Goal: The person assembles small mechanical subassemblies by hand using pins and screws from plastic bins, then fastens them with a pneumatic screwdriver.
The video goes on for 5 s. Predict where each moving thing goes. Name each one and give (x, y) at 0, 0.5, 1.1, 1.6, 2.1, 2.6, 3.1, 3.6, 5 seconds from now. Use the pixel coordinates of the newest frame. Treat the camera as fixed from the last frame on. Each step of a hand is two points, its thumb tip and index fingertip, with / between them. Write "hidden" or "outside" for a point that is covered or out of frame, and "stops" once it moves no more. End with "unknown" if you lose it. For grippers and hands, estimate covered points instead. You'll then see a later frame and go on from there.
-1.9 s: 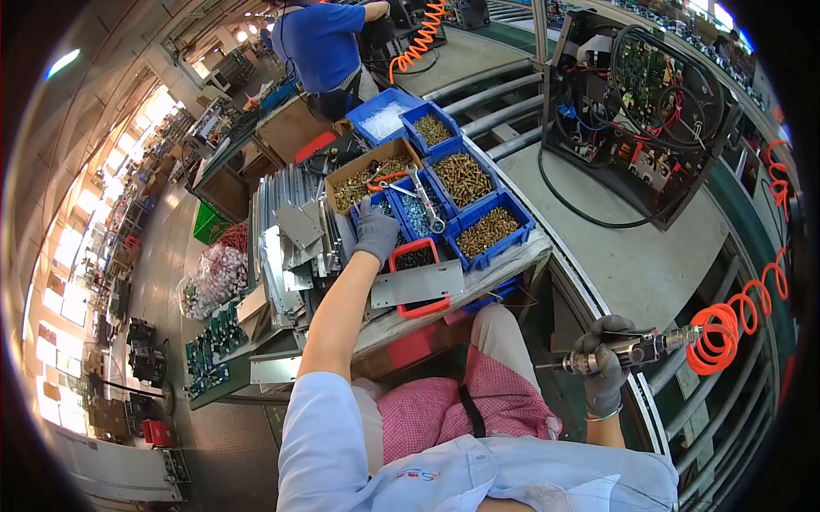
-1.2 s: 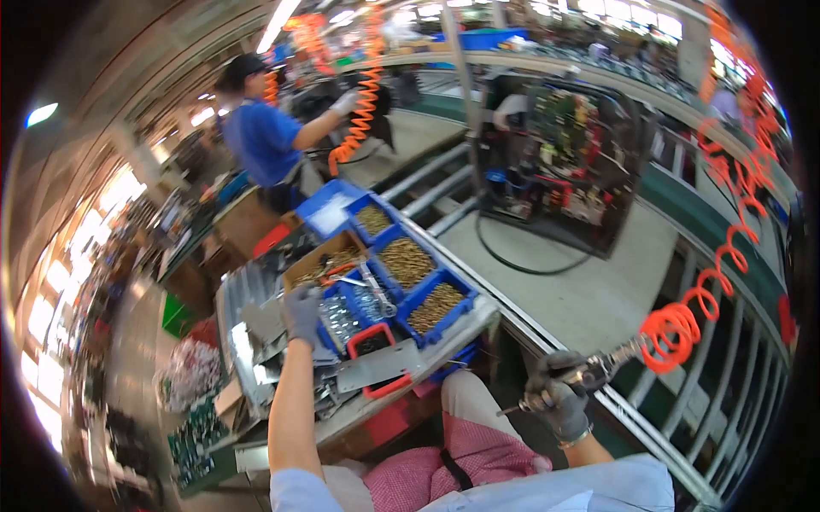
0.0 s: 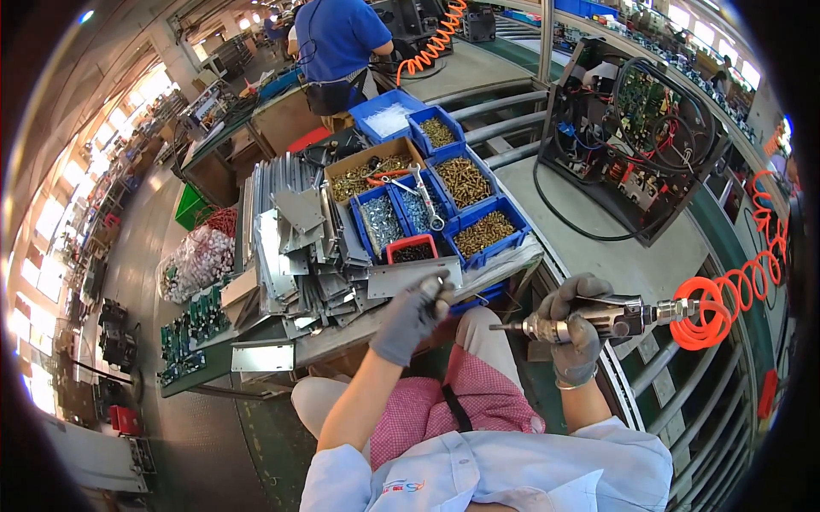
pneumatic screwdriver with orange coiled hose: (596, 320) (581, 325) (538, 239) (494, 212) (449, 191) (509, 248) (536, 285) (531, 297) (525, 250)
flat metal plate with holes: (413, 278) (413, 278) (413, 278) (412, 280) (412, 277) (429, 286) (417, 276) stops
left hand: (428, 283)/(440, 273) (435, 320)/(448, 326) (445, 276)/(450, 265) (443, 278)/(444, 265) (441, 273)/(443, 262) (414, 278)/(424, 264) (421, 305)/(433, 301) (416, 317)/(425, 308) (421, 272)/(432, 279)
right hand: (572, 323)/(584, 278) (543, 330)/(558, 289) (503, 235)/(506, 219) (468, 222)/(467, 205) (429, 211)/(432, 201) (465, 248)/(472, 227) (485, 289)/(498, 260) (499, 289)/(508, 264) (521, 232)/(518, 210)

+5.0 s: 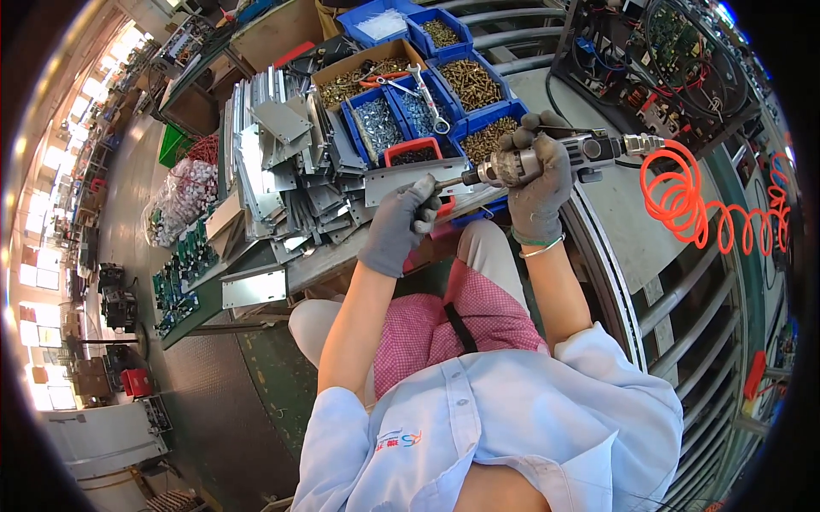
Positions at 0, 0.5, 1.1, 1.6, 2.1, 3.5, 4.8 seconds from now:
pneumatic screwdriver with orange coiled hose: (551, 159) (532, 137) (501, 117) (493, 110) (532, 178) (530, 156) (449, 120)
left hand: (424, 178)/(436, 187) (437, 170)/(442, 175) (412, 173)/(419, 155) (410, 168)/(419, 153) (401, 184)/(413, 186) (413, 180)/(420, 192) (353, 199)/(367, 205)
right hand: (548, 138)/(543, 113) (514, 127)/(520, 112) (469, 127)/(466, 113) (455, 124)/(449, 106) (496, 160)/(507, 127) (521, 137)/(516, 113) (421, 125)/(418, 105)

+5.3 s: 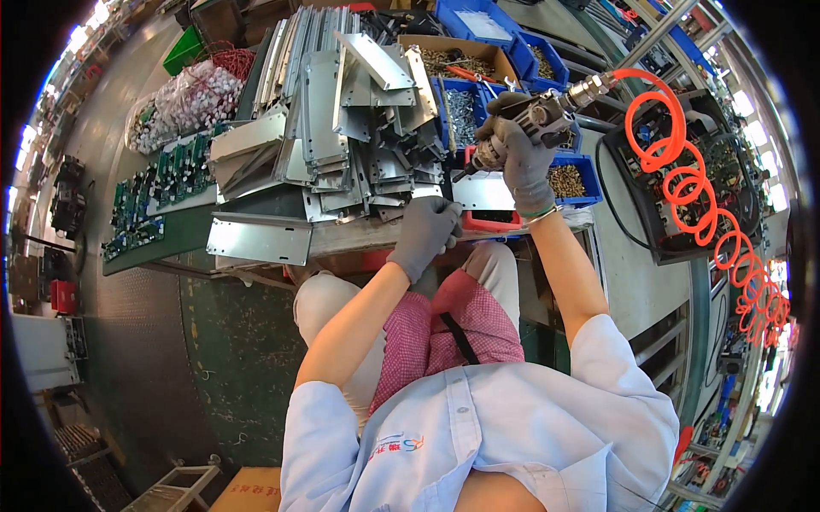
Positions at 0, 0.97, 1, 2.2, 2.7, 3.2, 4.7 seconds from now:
pneumatic screwdriver with orange coiled hose: (525, 125) (536, 116) (546, 120) (564, 198) (573, 187) (565, 176) (668, 318)
flat metal plate with holes: (497, 191) (496, 194) (496, 194) (496, 194) (496, 194) (496, 192) (408, 102)
left hand: (459, 204)/(459, 217) (449, 205)/(454, 213) (442, 204)/(452, 210) (422, 189)/(435, 193) (462, 189)/(464, 185) (449, 176)/(437, 188) (333, 151)/(341, 173)
right hand: (501, 122)/(498, 107) (495, 117)/(495, 94) (504, 118)/(504, 94) (537, 187)/(546, 147) (554, 168)/(561, 143) (549, 161)/(550, 141) (660, 324)/(714, 288)

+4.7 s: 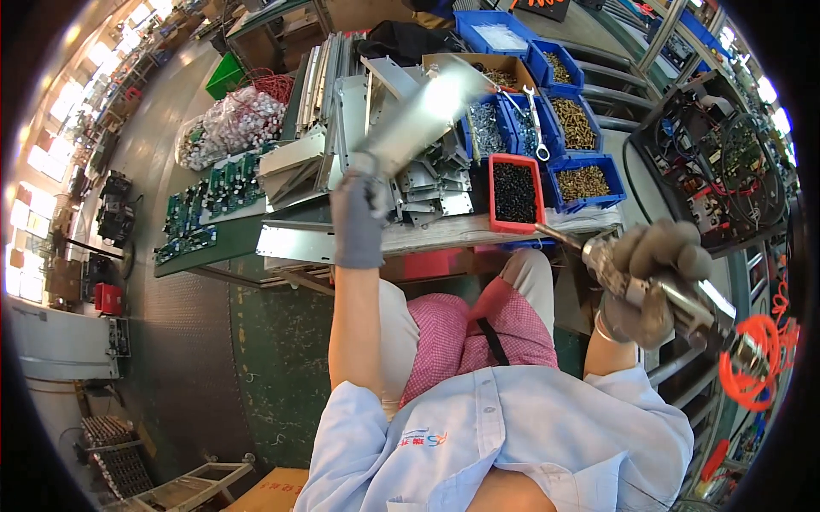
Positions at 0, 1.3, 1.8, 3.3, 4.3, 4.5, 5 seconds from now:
pneumatic screwdriver with orange coiled hose: (660, 288) (662, 301) (667, 296) (647, 228) (629, 178) (623, 163) (596, 128)
flat metal plate with holes: (423, 118) (409, 81) stops
flat metal plate with holes: (302, 243) (303, 245) (362, 189) (519, 198) (512, 199) stops
left hand: (365, 163)/(373, 182) (277, 245)/(284, 262) (310, 194)/(315, 215) (521, 210)/(527, 217) (537, 198)/(540, 207) (514, 174)/(524, 183) (516, 185)/(526, 181)
right hand: (653, 296)/(707, 252) (663, 296)/(681, 246) (672, 298)/(686, 250) (634, 218)/(639, 183) (612, 165)/(616, 153) (604, 154)/(607, 141) (573, 137)/(572, 129)

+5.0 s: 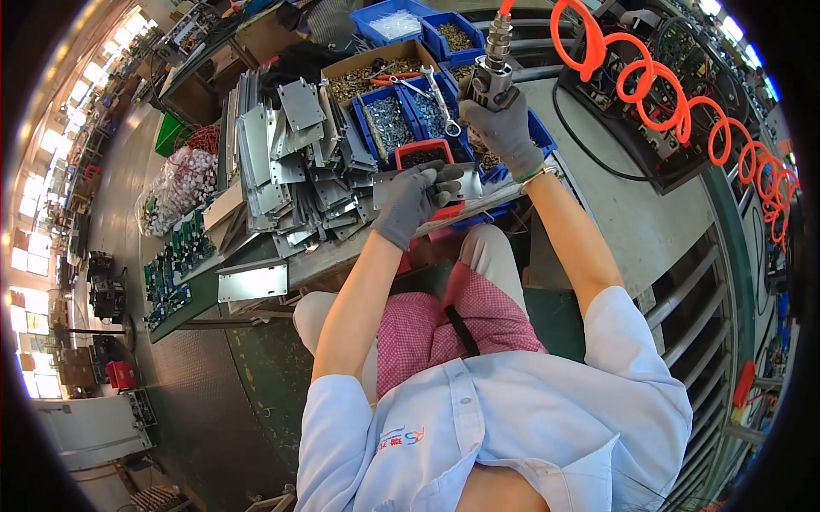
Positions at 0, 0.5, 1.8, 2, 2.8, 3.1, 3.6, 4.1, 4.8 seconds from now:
pneumatic screwdriver with orange coiled hose: (488, 87) (550, 102) (544, 135) (541, 132) (521, 128) (498, 117) (567, 151) (565, 210) (561, 209)
left hand: (430, 171)/(443, 163) (434, 160)/(445, 168) (441, 160)/(444, 186) (453, 164)/(454, 181) (430, 160)/(436, 170) (431, 162)/(437, 170) (413, 195)/(426, 173) (421, 209)/(435, 208) (419, 219)/(434, 216)
right hand: (464, 105)/(462, 97) (523, 100)/(510, 66) (540, 116)/(536, 99) (533, 117)/(532, 102) (493, 137)/(487, 117) (471, 143)/(464, 125) (527, 139)/(525, 101) (536, 197)/(551, 158) (536, 197)/(544, 159)

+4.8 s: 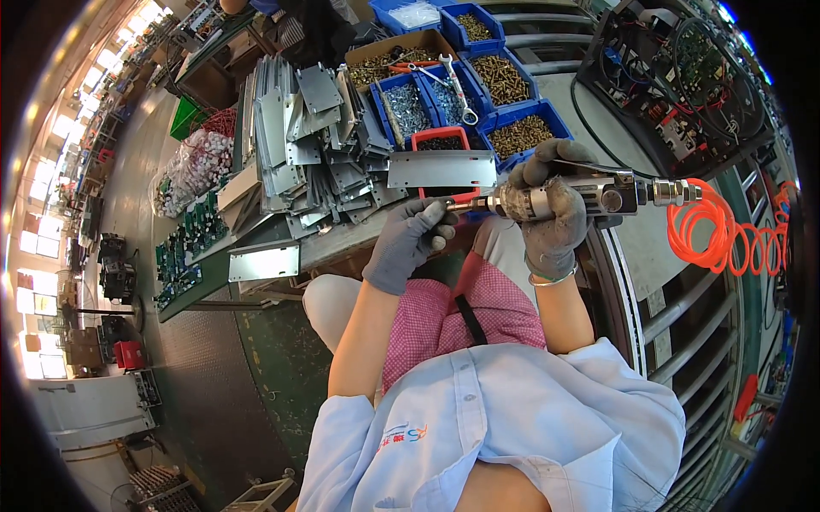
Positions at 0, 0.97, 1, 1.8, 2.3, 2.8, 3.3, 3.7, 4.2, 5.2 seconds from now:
pneumatic screwdriver with orange coiled hose: (577, 198) (542, 135) (539, 135) (450, 115) (391, 104) (581, 184) (666, 270) (667, 265) (606, 239) (559, 217)
flat metal plate with holes: (442, 169) (442, 169) (442, 169) (451, 177) (453, 175) (459, 173) stops
left hand: (434, 204)/(449, 202) (461, 179)/(463, 175) (462, 180)/(463, 175) (420, 194)/(423, 207) (423, 193)/(426, 209) (420, 128)/(417, 121) (402, 101)/(401, 104) (434, 99)/(444, 89) (438, 228)/(452, 223) (416, 227)/(433, 217)
right hand: (552, 185)/(560, 147) (527, 127)/(524, 110) (519, 125)/(516, 110) (427, 117)/(422, 102) (367, 124)/(363, 112) (546, 181)/(543, 127) (640, 253)/(672, 227) (642, 256)/(669, 217) (598, 248)/(616, 181) (553, 220)/(557, 160)

